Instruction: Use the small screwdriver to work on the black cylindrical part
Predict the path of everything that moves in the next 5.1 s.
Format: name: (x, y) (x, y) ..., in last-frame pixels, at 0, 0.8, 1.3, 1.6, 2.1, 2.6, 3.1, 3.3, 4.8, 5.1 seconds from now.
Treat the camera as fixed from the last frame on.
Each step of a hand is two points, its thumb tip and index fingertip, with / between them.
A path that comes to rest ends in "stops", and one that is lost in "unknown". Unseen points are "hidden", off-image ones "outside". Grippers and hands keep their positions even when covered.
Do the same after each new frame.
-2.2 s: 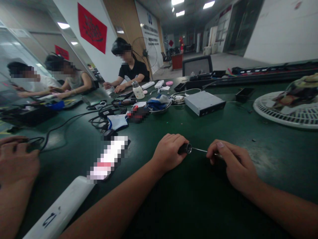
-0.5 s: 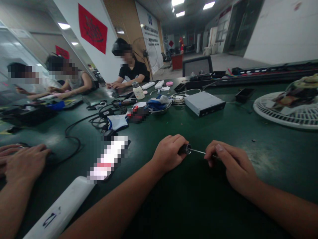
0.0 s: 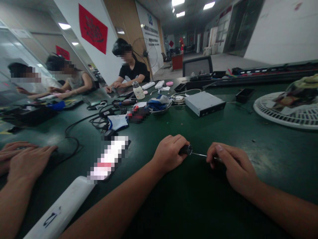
black cylindrical part: (186, 150) (186, 150) (186, 150) (185, 147) (186, 148) (186, 148) (192, 155) (192, 156) (184, 149) (184, 150)
small screwdriver: (215, 158) (215, 157) (217, 157) (222, 142) (211, 148) (219, 146) (221, 145) (219, 145) (213, 154) (212, 157)
left hand: (186, 150)/(188, 147) (186, 150)/(188, 147) (185, 150)/(189, 146) (184, 150)/(189, 143) (184, 151)/(189, 145) (186, 152)/(190, 145) (195, 159)/(198, 150) (196, 160)/(199, 151) (185, 151)/(187, 146) (186, 152)/(188, 147)
right hand: (214, 145)/(209, 162) (215, 145)/(209, 161) (216, 144)/(212, 162) (215, 142)/(214, 143) (203, 152)/(203, 153) (203, 154)/(214, 151) (202, 154)/(214, 149) (200, 155)/(212, 149) (213, 144)/(205, 158) (212, 147)/(205, 163)

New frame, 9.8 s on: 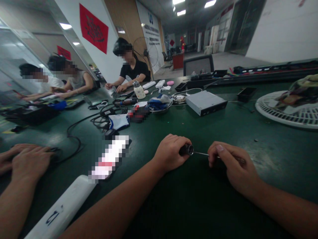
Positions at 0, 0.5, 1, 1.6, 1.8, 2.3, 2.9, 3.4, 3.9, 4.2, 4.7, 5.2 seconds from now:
black cylindrical part: (187, 150) (186, 150) (187, 149) (185, 144) (186, 145) (187, 146) (192, 155) (191, 151) (183, 146) (185, 149) stops
small screwdriver: (217, 157) (214, 154) (213, 158) (213, 145) (211, 147) (217, 144) (216, 143) (216, 143) (215, 154) (215, 155) stops
small round metal insert: hidden hidden (204, 147) (202, 148) (201, 149) (200, 150) (199, 154) (197, 151) hidden hidden hidden hidden
left hand: (188, 153)/(190, 147) (188, 153)/(190, 147) (188, 153)/(190, 147) (191, 149)/(190, 139) (192, 149)/(191, 140) (190, 153)/(189, 140) (196, 160)/(196, 152) (196, 157)/(194, 147) (185, 148)/(183, 143) (187, 151)/(185, 147) stops
right hand: (215, 145)/(212, 163) (214, 146)/(209, 161) (211, 148)/(208, 164) (205, 151)/(203, 149) (206, 154)/(206, 155) (204, 152)/(213, 152) (202, 154)/(211, 151) (205, 145)/(203, 144) (220, 145)/(205, 156) (218, 147)/(204, 157) (219, 146)/(205, 157) (218, 147)/(207, 162)

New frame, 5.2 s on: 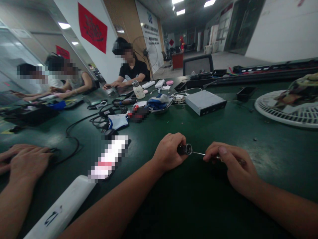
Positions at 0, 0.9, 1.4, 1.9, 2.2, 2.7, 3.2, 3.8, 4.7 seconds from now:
right hand: (217, 147)/(206, 161) (217, 146)/(206, 159) (215, 147)/(207, 161) (215, 147)/(207, 159) (214, 147)/(207, 162) (213, 146)/(207, 158) (211, 151)/(205, 163) (213, 148)/(208, 163) (212, 148)/(206, 160)

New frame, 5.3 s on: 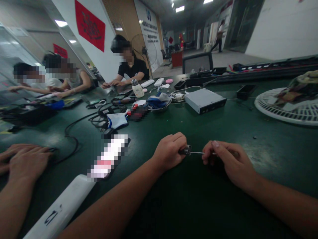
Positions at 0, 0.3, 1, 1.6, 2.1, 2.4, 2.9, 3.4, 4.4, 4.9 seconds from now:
black cylindrical part: (185, 150) (186, 148) (184, 141) (183, 144) (189, 152) (190, 150) (193, 150) (192, 150) (183, 139) (186, 141)
small screwdriver: (212, 154) (212, 151) (210, 153) (210, 147) (217, 141) (218, 141) (220, 141) (221, 140) (214, 144) (212, 150)
small round metal insert: (189, 150) (193, 149) hidden hidden (196, 151) (197, 150) (198, 150) (198, 149) hidden hidden
left hand: (185, 149)/(181, 152) (182, 147)/(182, 150) (183, 143)/(181, 142) (183, 146)/(181, 143) (192, 156)/(193, 148) (194, 155)/(195, 146) (196, 155)/(198, 145) (197, 156)/(199, 144) (186, 143)/(185, 134) (187, 145)/(187, 139)
right hand: (210, 142)/(205, 159) (210, 145)/(205, 157) (207, 163)/(203, 159) (201, 159)/(204, 155) (202, 154)/(214, 154) (204, 151)/(214, 153) (204, 151)/(215, 153) (205, 149)/(216, 152) (221, 142)/(205, 140) (210, 148)/(203, 152)

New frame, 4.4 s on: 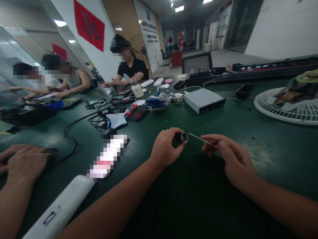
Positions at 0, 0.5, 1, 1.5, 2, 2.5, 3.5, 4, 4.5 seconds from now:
black cylindrical part: (181, 138) (183, 141) (183, 141) (183, 142) (183, 142) (184, 143) stops
small screwdriver: (211, 143) (209, 149) (211, 149) (211, 150) (211, 150) (211, 149) (210, 153) (211, 154) (211, 150)
left hand: (184, 142)/(183, 134) (185, 145)/(185, 138) (185, 144)/(185, 138) (185, 145)/(185, 139) (185, 146)/(185, 139) (185, 146)/(186, 140) (186, 147)/(187, 141) stops
right hand: (218, 141)/(203, 140) (207, 147)/(200, 151) (208, 145)/(203, 152) (208, 146)/(204, 155) (208, 145)/(204, 154) (207, 145)/(204, 154) (206, 148)/(203, 159) (207, 147)/(206, 161) (209, 144)/(206, 157)

